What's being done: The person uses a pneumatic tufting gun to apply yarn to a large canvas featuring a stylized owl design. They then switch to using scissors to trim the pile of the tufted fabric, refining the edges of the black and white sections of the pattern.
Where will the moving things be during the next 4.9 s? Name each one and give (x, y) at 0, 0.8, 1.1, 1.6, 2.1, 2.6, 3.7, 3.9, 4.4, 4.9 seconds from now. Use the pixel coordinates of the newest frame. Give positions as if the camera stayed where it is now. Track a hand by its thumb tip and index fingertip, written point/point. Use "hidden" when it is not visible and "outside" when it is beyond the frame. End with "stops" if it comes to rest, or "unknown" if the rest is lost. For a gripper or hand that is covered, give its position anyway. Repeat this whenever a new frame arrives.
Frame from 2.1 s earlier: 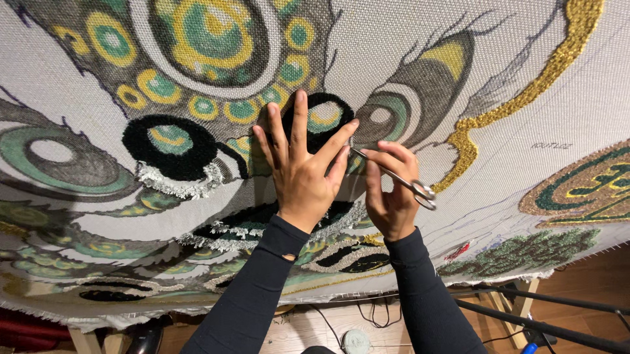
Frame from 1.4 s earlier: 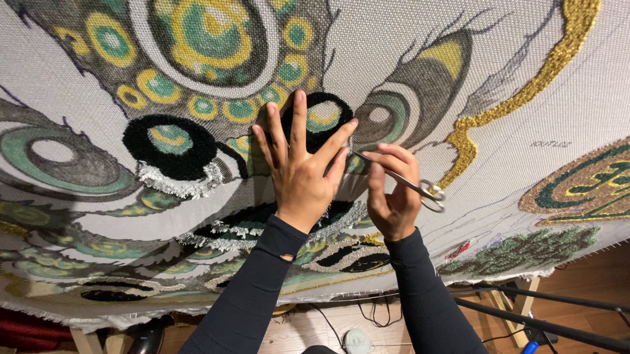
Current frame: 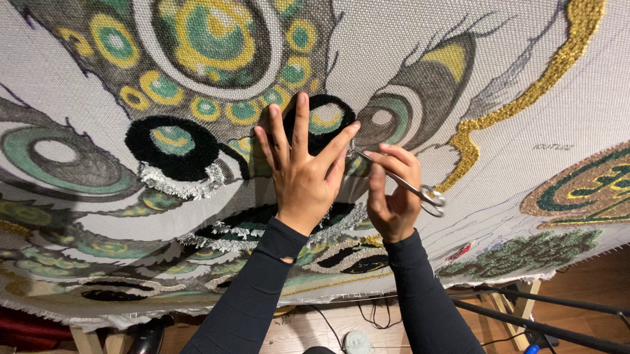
small silver scissors: (404, 183) (399, 180) (400, 182) (395, 178) (399, 181) (403, 184) (395, 177) (396, 177) (400, 182) (427, 185)
right hand: (375, 164)/(375, 155) (374, 164)/(374, 156) (374, 165)/(374, 158) (368, 159)/(368, 151) (371, 163)/(371, 154) (375, 165)/(374, 157) (368, 158)/(369, 150) (369, 160)/(368, 151) (372, 162)/(371, 152) (402, 172)/(399, 163)

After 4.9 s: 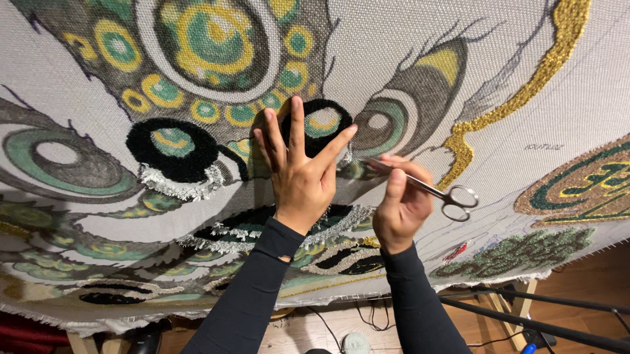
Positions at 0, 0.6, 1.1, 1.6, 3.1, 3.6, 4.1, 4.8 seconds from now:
small silver scissors: (423, 185) (411, 197) (394, 190) (400, 193) (388, 182) (392, 184) (389, 182) (384, 183)
left hand: (329, 152)/(352, 129) (348, 174)/(350, 148) (345, 167)/(347, 142) (339, 165)/(345, 144) (342, 157)/(345, 141) stops
right hand: (399, 172)/(396, 164) (381, 181)/(382, 171) (364, 173)/(365, 162) (369, 174)/(368, 165) (362, 167)/(363, 157) (364, 166)/(365, 158) (360, 168)/(361, 159) (359, 167)/(361, 158)

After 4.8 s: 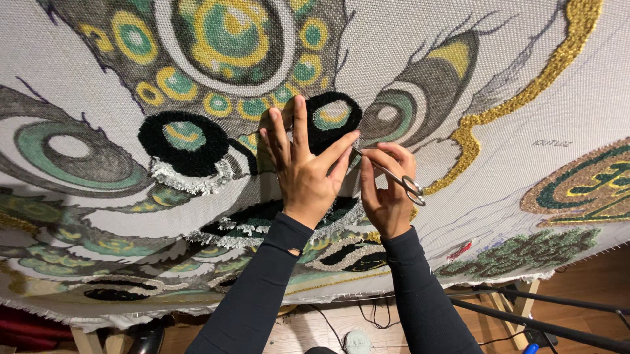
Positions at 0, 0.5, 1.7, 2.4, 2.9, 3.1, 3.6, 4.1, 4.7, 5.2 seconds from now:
small silver scissors: (393, 177) (399, 176) (402, 177) (396, 177) (402, 177) (402, 178) (392, 177) (404, 180) (408, 182) (410, 184)

